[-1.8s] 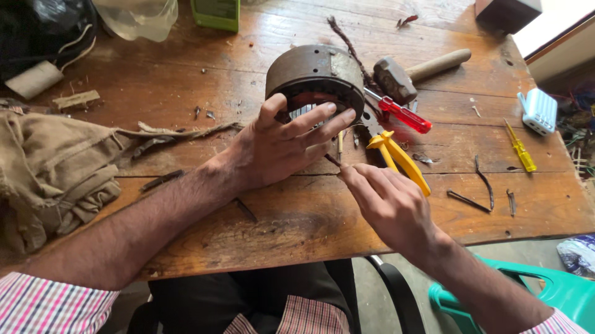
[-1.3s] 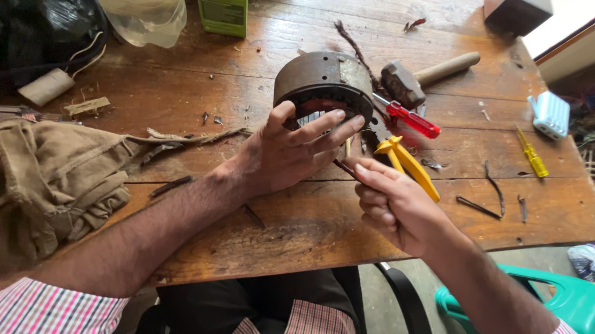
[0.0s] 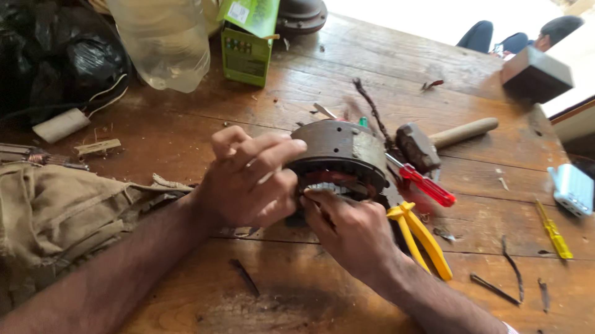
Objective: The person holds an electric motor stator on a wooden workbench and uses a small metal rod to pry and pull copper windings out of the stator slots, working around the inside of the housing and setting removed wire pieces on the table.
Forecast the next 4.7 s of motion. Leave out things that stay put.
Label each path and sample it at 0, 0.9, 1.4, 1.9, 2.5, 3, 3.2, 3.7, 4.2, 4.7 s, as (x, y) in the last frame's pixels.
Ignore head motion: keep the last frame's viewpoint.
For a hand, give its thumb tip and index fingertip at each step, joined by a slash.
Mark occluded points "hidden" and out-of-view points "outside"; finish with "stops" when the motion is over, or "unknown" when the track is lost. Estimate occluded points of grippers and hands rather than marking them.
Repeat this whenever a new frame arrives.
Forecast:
round metal motor stator: (337, 162) (330, 155) (330, 156) (328, 158) (331, 157) (331, 165) (334, 167) (330, 190) (333, 180) (331, 178)
twisted copper wire bundle: hidden hidden (317, 193) hidden hidden (310, 195) (326, 216) (343, 263) (359, 274) (366, 282)
left hand: (292, 187)/(285, 179) (283, 192)/(281, 177) (284, 189)/(281, 176) (281, 186)/(276, 177) (281, 189)/(279, 175) (284, 198)/(287, 182) (282, 203)/(290, 187) (294, 242)/(291, 232) (325, 233)/(324, 223) (327, 239)/(322, 227)
right hand: (308, 207)/(310, 195) (307, 200)/(310, 185) (307, 202)/(309, 188) (310, 200)/(309, 185) (309, 202)/(311, 188) (312, 214)/(307, 204) (327, 243)/(328, 230) (355, 263)/(359, 259) (395, 260)/(396, 255) (408, 270)/(409, 268)

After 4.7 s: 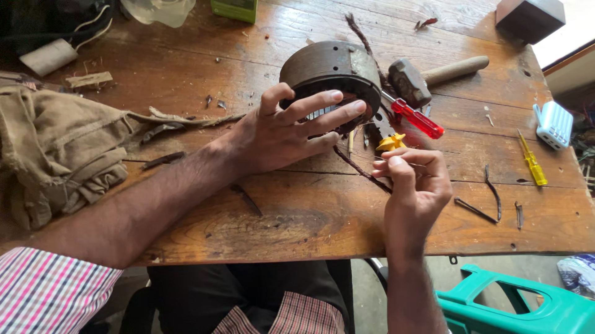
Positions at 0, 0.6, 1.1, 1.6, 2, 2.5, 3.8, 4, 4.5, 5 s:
twisted copper wire bundle: (363, 173) (362, 175) (342, 160) (359, 176) (368, 163) (357, 171) (337, 159) (336, 161) (340, 161) (343, 162)
left hand: (328, 140)/(323, 132) (328, 143)/(342, 134) (332, 145)/(338, 129) (332, 139)/(329, 131) (329, 137)/(330, 121) (326, 141)/(324, 135) (318, 141)/(331, 127) (321, 143)/(325, 132) (320, 146)/(326, 135) (321, 142)/(329, 130)
right hand: (399, 157)/(400, 156) (401, 161)/(419, 151) (345, 186)/(350, 177) (354, 165)/(351, 177) (337, 184)/(331, 167) (372, 166)/(370, 181) (348, 178)/(346, 158) (341, 184)/(338, 163) (358, 178)/(357, 163) (362, 176)/(364, 157)

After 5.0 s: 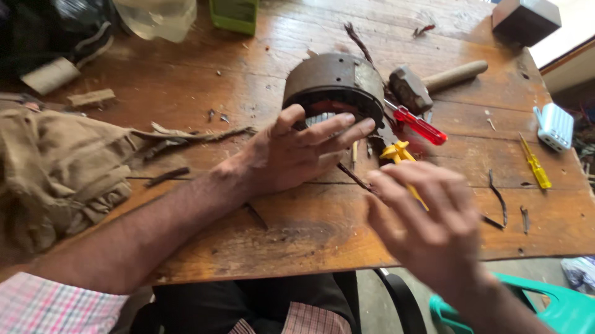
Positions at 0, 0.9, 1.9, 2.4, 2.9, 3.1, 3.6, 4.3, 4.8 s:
round metal motor stator: (333, 94) (339, 100) (346, 96) (346, 98) (347, 96) (350, 97) (347, 98) (354, 89) (348, 77)
twisted copper wire bundle: (357, 180) (353, 179) (393, 199) (393, 199) (393, 199) (393, 199) (393, 199) (328, 126) (325, 122)
left hand: (330, 157)/(338, 145) (337, 162)/(339, 154) (345, 157)/(347, 151) (349, 159)/(344, 152) (345, 156)/(341, 148) (352, 158)/(345, 153) (343, 159)/(345, 154) (306, 111)/(309, 99) (304, 97)/(306, 86)
right hand: (376, 194)/(379, 175) (366, 193)/(365, 204) outside outside outside outside outside (325, 130)/(328, 120) (322, 127)/(324, 114)

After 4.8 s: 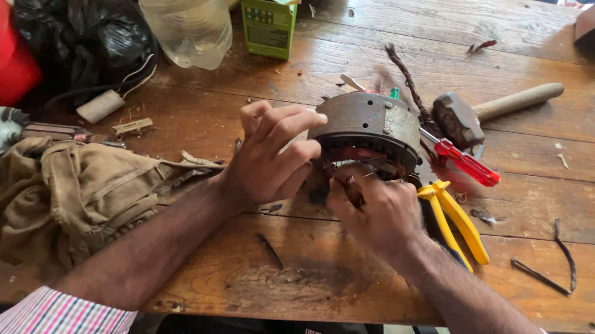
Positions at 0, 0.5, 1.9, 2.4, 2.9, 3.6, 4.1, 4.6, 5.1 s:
round metal motor stator: (363, 138) (360, 137) (364, 140) (365, 141) (365, 138) (358, 143) (358, 148) (364, 153) (363, 159)
twisted copper wire bundle: (336, 183) (333, 176) (394, 279) (394, 279) (409, 283) (367, 224) (371, 238) (376, 247) (379, 256)
left hand: (313, 156)/(313, 149) (302, 152)/(308, 144) (321, 180)/(328, 171) (323, 183)/(331, 170) (322, 182)/(331, 168) (317, 183)/(324, 176) (322, 189)/(324, 190) (350, 212)/(351, 210) (345, 248)/(362, 246)
right hand: (334, 185)/(338, 170) (326, 184)/(334, 168) (339, 184)/(347, 157) (340, 185)/(340, 191) (345, 188)/(341, 185) (355, 228)/(357, 206) (388, 242)/(388, 223) (397, 244)/(403, 228) (400, 250)/(404, 237)

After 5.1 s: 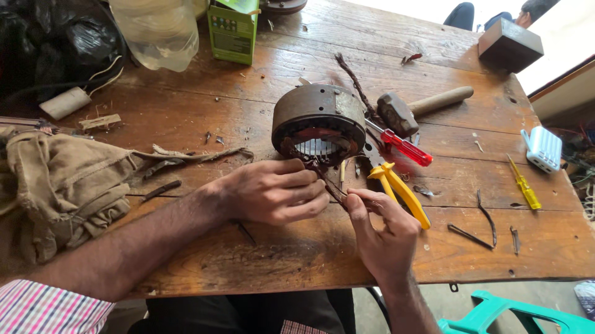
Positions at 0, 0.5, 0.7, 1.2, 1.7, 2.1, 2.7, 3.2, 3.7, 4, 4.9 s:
twisted copper wire bundle: (335, 192) (341, 199) (343, 199) (336, 198) (338, 199) (350, 195) (345, 212) (352, 199) (335, 197) (340, 197) (349, 206)
left hand: (310, 200)/(323, 195) (310, 197)/(333, 184) (312, 198)/(338, 185) (310, 196)/(334, 184) (309, 188)/(328, 176) (307, 182)/(323, 170) (308, 182)/(321, 172) (309, 181)/(320, 175) (308, 179)/(317, 175) (306, 178)/(317, 174) (323, 220)/(347, 226)
right hand: (353, 197)/(355, 188) (356, 198)/(380, 173) (354, 201)/(383, 181) (322, 217)/(330, 204) (354, 199)/(353, 195) (356, 205)/(351, 198) (366, 236)/(358, 223) (378, 212)/(390, 198) (353, 211)/(352, 195) (353, 216)/(351, 207) (335, 205)/(342, 187)

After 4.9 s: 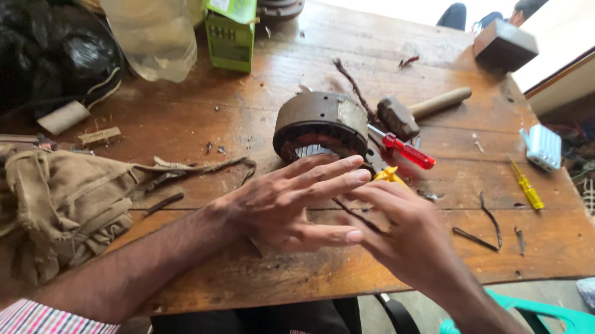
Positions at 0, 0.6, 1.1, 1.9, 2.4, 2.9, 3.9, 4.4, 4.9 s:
round metal motor stator: (321, 130) (321, 130) (321, 129) (319, 128) (318, 129) (321, 129) (318, 126) (308, 125) (298, 124)
twisted copper wire bundle: (361, 219) (362, 218) (360, 199) (367, 210) (343, 198) (345, 199) (346, 197) hidden hidden
left hand: (334, 233)/(360, 241) (319, 205)/(334, 195) (315, 188)/(336, 173) (314, 189)/(336, 178) (313, 197)/(333, 179) (318, 192)/(334, 176) (317, 190)/(332, 179) unknown
right hand: (345, 217)/(351, 198) (355, 193)/(355, 194) (368, 187)/(359, 194) (378, 197)/(377, 195) (347, 213)/(349, 190) (355, 217)/(357, 191) (371, 206)/(359, 205) unknown

